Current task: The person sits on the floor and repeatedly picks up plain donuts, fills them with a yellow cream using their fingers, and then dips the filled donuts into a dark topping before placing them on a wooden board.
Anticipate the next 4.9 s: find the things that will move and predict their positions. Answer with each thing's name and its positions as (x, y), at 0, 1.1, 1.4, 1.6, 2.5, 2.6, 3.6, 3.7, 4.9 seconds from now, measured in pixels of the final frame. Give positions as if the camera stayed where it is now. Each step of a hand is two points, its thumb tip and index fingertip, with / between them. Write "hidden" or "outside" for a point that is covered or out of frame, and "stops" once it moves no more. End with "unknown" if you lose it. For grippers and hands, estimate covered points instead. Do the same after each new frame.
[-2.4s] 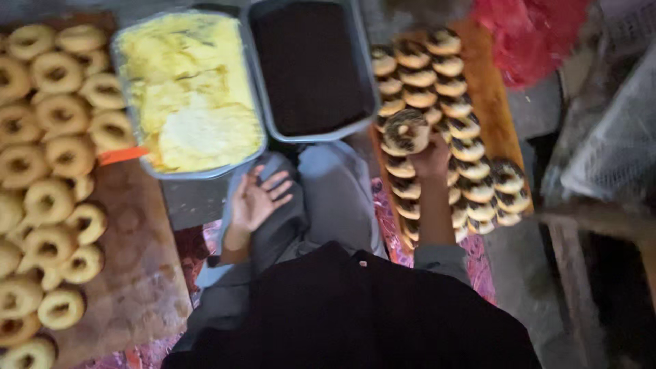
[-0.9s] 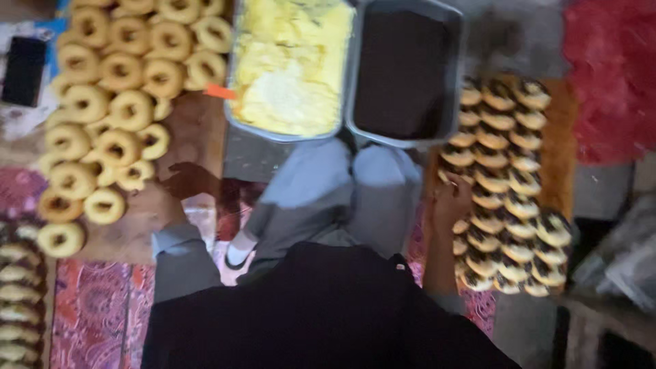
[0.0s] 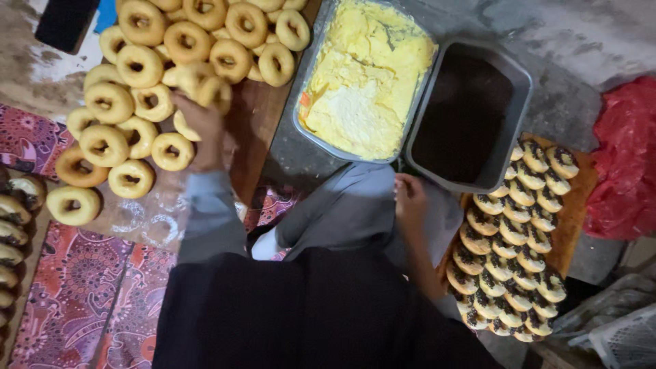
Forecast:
golden ring donut: (213, 94) (346, 141) (347, 141) (378, 121) (362, 173) (371, 186) (417, 170) (442, 145) (592, 279)
golden ring donut: (193, 80) (325, 162) (327, 161) (331, 167) (342, 177) (351, 180) (359, 177) (363, 181) (365, 192)
left hand: (217, 96)/(185, 92) (306, 157)/(329, 154) (307, 152)/(326, 154) (308, 155)/(330, 155) (329, 162)/(352, 161) (346, 179)/(358, 165) (342, 168)/(366, 164) (342, 171)/(366, 168) (354, 180)/(371, 181)
right hand: (400, 181)/(398, 174) (349, 166)/(343, 152) (347, 169)/(341, 152) (357, 143)/(359, 127) (370, 204)/(373, 187) (387, 205)/(382, 191) (422, 186)/(422, 156) (445, 157)/(446, 133) (611, 290)/(618, 293)

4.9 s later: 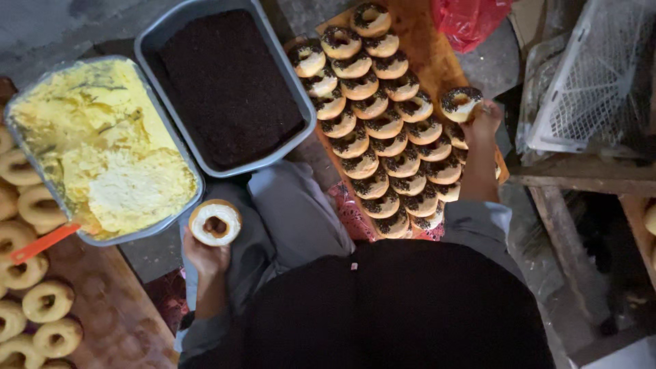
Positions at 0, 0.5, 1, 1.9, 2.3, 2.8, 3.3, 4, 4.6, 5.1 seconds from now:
golden ring donut: (461, 104) (435, 116) stops
golden ring donut: (214, 223) (253, 225) (237, 115) (435, 113) (435, 90) (429, 93) stops
pale ring donut: (57, 337) (57, 337) (57, 337) (57, 337) (57, 337) (57, 337) (57, 337) outside outside (194, 201)
pale ring donut: outside outside outside outside outside outside outside outside (63, 312) (145, 247)
left hand: (185, 229)/(205, 214) (231, 212)/(251, 205) (196, 227)/(214, 219) (202, 212)/(225, 203) (206, 213)/(230, 202) (202, 212)/(226, 201) (204, 208)/(223, 198) outside outside (141, 255)/(124, 249)
right hand: (477, 101)/(484, 97) (355, 154)/(348, 138) (232, 119)/(226, 111) (453, 122)/(456, 106) (453, 88)/(456, 78) (435, 130)/(460, 87) (338, 150)/(337, 142) (244, 199)/(241, 192) (238, 194)/(235, 188) (157, 231)/(150, 209)

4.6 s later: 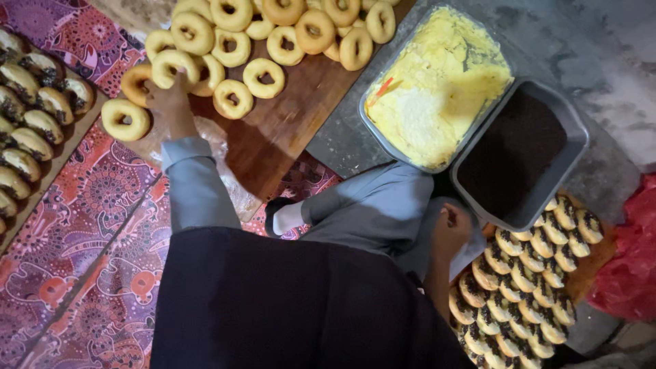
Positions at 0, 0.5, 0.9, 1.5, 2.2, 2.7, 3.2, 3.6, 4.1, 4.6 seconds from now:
pale ring donut: (174, 70) (403, 168) (421, 115) (378, 129) (428, 121) (409, 126) (411, 146) (427, 171) (472, 179) (567, 303)
pale ring donut: (280, 115) (366, 156) (361, 149) (362, 143) (376, 138) (382, 150) (388, 152) (392, 159) (397, 192) (389, 186)
left hand: (182, 68)/(153, 67) (370, 160)/(366, 144) (349, 132)/(367, 137) (357, 126)/(374, 125) (364, 126)/(383, 124) (376, 136)/(393, 134) (382, 138)/(401, 139) (386, 146)/(405, 149) (391, 176)/(407, 182) (392, 173)/(407, 178)
right hand: (445, 210)/(447, 205) (415, 173)/(426, 158) (405, 135)/(414, 116) (388, 150)/(385, 131) (424, 123)/(432, 105) (403, 148)/(416, 129) (412, 172)/(422, 152) (435, 191)/(447, 166) (479, 187)/(482, 176) (585, 323)/(593, 318)

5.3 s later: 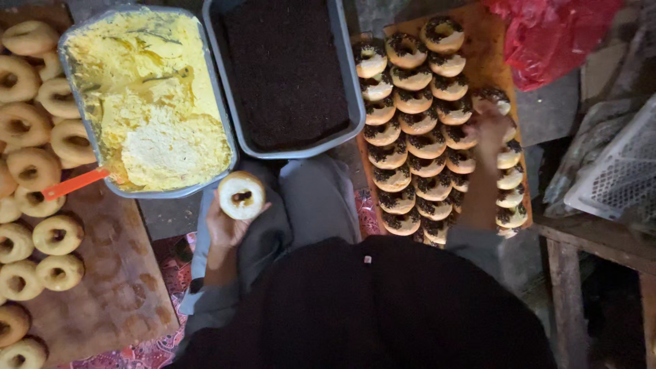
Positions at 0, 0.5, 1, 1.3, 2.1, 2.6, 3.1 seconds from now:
pale ring donut: (241, 195) (301, 114) (295, 122) (386, 130) (478, 96) stops
left hand: (215, 191)/(240, 180) (233, 194)/(247, 188) (232, 195)/(248, 187) (235, 191)/(252, 183) (244, 185)/(261, 176) (163, 218)/(184, 212) (36, 159)/(31, 173)
right hand: (481, 103)/(476, 96) (305, 115)/(299, 105) (289, 126)/(286, 112) (413, 135)/(408, 124) (504, 94)/(509, 99) (438, 150)/(432, 150) (383, 147)/(385, 143)

